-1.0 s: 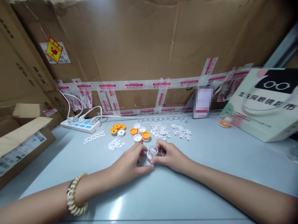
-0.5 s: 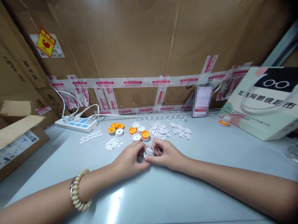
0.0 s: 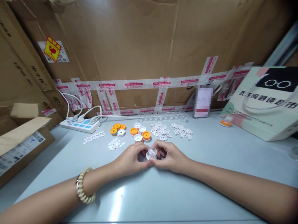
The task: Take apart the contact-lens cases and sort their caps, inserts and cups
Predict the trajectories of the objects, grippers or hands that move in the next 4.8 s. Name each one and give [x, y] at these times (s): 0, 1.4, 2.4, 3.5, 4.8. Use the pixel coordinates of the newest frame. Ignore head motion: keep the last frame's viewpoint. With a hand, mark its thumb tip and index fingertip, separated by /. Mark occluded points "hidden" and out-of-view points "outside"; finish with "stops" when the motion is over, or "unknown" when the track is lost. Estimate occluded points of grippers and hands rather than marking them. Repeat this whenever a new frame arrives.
clear plastic cup: [153, 152] [152, 152] [150, 152] [180, 116] [180, 119]
right hand: [151, 161]/[154, 155] [147, 159]/[149, 153] [146, 157]/[150, 152] [177, 120]/[177, 113] [147, 156]/[146, 154]

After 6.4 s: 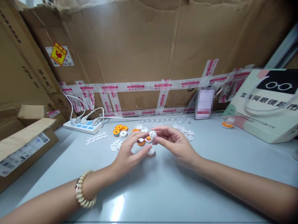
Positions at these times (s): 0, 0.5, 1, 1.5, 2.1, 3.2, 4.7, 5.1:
white lens-holder stem insert: [153, 134] [154, 144] [150, 143] [151, 146] [148, 149] [153, 151] [145, 146] [143, 142]
white lens basket flap: hidden hidden hidden hidden hidden [155, 151] [163, 135] hidden
left hand: [150, 146]/[152, 136] [157, 148]/[157, 143] [151, 148]/[153, 143] [150, 150]/[155, 143] [148, 152]/[152, 148] [153, 154]/[155, 149] [149, 152]/[148, 144] [143, 144]/[147, 138]
right hand: [156, 139]/[154, 131] [157, 146]/[158, 142] [152, 145]/[150, 145] [154, 144]/[152, 143] [148, 146]/[145, 148] [155, 150]/[149, 151] [163, 134]/[161, 135] [164, 132]/[162, 128]

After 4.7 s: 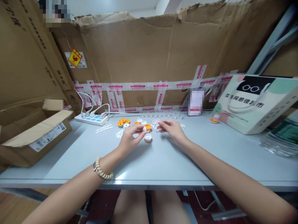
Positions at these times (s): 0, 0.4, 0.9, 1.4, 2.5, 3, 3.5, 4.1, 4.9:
white lens-holder stem insert: [144, 129] [143, 126] [147, 113] [148, 119] [150, 125] [143, 118] [145, 120] [174, 113] hidden
white lens basket flap: hidden hidden hidden [149, 119] [151, 125] [160, 116] hidden hidden hidden
left hand: [147, 132]/[147, 128] [143, 127]/[146, 124] [146, 115]/[147, 114] [144, 121]/[149, 118] [148, 127]/[151, 124] [143, 120]/[143, 118] [144, 124]/[145, 120] [150, 134]/[151, 127] [150, 138]/[151, 134]
right hand: [158, 122]/[157, 124] [160, 122]/[158, 120] [147, 114]/[147, 115] [150, 117]/[145, 119] [148, 123]/[147, 126] [159, 116]/[158, 117] [155, 117]/[155, 121] [172, 115]/[176, 118] [153, 143]/[151, 134]

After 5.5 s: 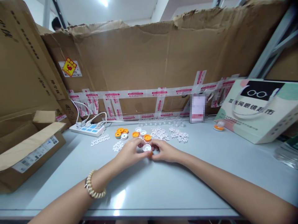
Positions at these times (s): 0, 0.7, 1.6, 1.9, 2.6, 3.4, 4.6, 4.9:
white round inner cap: [147, 148] [141, 137] stops
small white plastic tab: hidden [149, 152] [150, 152] [150, 152] [125, 142] hidden hidden hidden
small white plastic disc: hidden hidden hidden hidden [150, 153] hidden [137, 139] [121, 142]
left hand: [149, 150]/[147, 147] [141, 138]/[141, 133] [146, 153]/[146, 155] [147, 154]/[146, 157] [120, 142]/[121, 145] [150, 154]/[151, 154] [137, 143]/[137, 146] [117, 142]/[117, 146]

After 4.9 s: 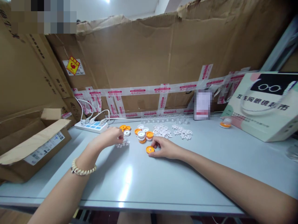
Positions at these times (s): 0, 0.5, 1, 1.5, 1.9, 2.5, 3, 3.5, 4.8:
orange outer cap: [150, 150] [150, 150] [152, 150] [152, 150] [151, 150] [150, 151] [150, 150] [150, 150] [121, 123]
left hand: [120, 138]/[120, 142] [144, 145]/[143, 145] [152, 150]/[147, 150] [152, 150]/[147, 151] [151, 148]/[146, 150] [108, 139]/[109, 140] [101, 145]/[102, 146] [137, 140]/[136, 139] [122, 125]/[121, 121]
right hand: [150, 155]/[154, 149] [150, 155]/[154, 149] [150, 157]/[154, 150] [150, 157]/[154, 150] [149, 157]/[154, 150] [149, 157]/[153, 150] [149, 157]/[153, 149] [152, 156]/[150, 149] [157, 159]/[150, 148]

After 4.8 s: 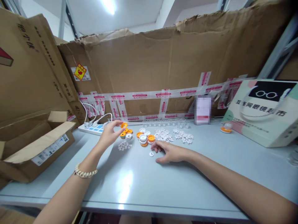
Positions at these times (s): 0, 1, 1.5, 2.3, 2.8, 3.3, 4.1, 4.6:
orange outer cap: [124, 126] [126, 132] [127, 135] stops
small white ring washer: [151, 154] [151, 154] [152, 155] hidden hidden [96, 142] [96, 142] [94, 144]
assembled lens case with orange cap: [226, 128] [226, 128] [226, 126] [171, 153] [164, 153] [163, 151] [162, 150] [160, 152]
left hand: [126, 128]/[124, 124] [137, 136]/[139, 133] [150, 155]/[152, 156] [89, 142]/[91, 142] [92, 144]/[94, 144] [95, 145]/[96, 144] [93, 145]/[96, 144] [99, 125]/[99, 123]
right hand: [159, 162]/[152, 151] [216, 105]/[214, 107] [222, 126]/[226, 124] [170, 155]/[169, 150] [164, 156]/[164, 151] [163, 157]/[163, 152] [162, 156]/[165, 151] [157, 158]/[161, 152]

